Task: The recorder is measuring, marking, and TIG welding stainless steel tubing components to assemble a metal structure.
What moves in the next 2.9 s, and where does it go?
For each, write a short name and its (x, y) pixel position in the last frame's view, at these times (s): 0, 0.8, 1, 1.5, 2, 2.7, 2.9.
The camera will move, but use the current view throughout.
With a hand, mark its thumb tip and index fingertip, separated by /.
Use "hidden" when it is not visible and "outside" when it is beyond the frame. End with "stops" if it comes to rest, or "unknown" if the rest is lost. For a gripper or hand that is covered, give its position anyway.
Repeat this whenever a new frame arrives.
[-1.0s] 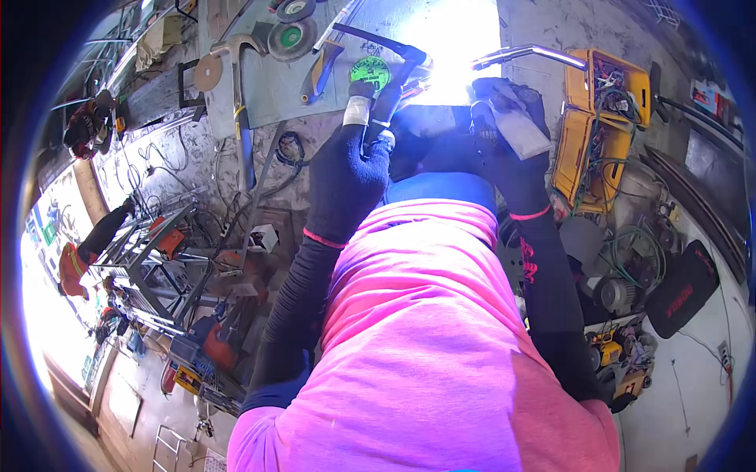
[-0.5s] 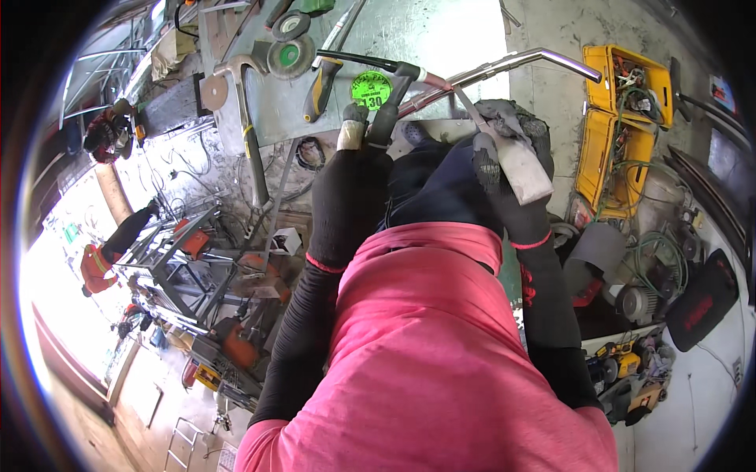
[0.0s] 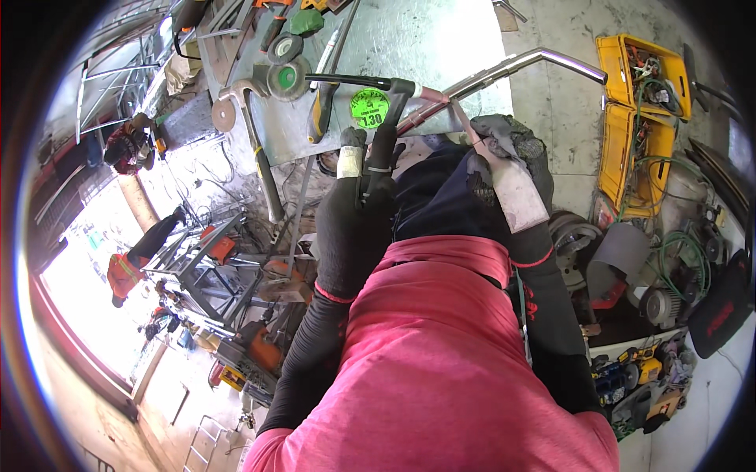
left hand: (384, 187)/(381, 175) (385, 186)/(371, 185) (388, 182)/(360, 141) (384, 184)/(368, 190) (382, 180)/(366, 190) (380, 178)/(368, 177) (378, 186)/(363, 190)
right hand: (478, 154)/(471, 127) (460, 162)/(468, 141) (466, 156)/(482, 125) (507, 152)/(482, 142) (511, 147)/(493, 134) stops

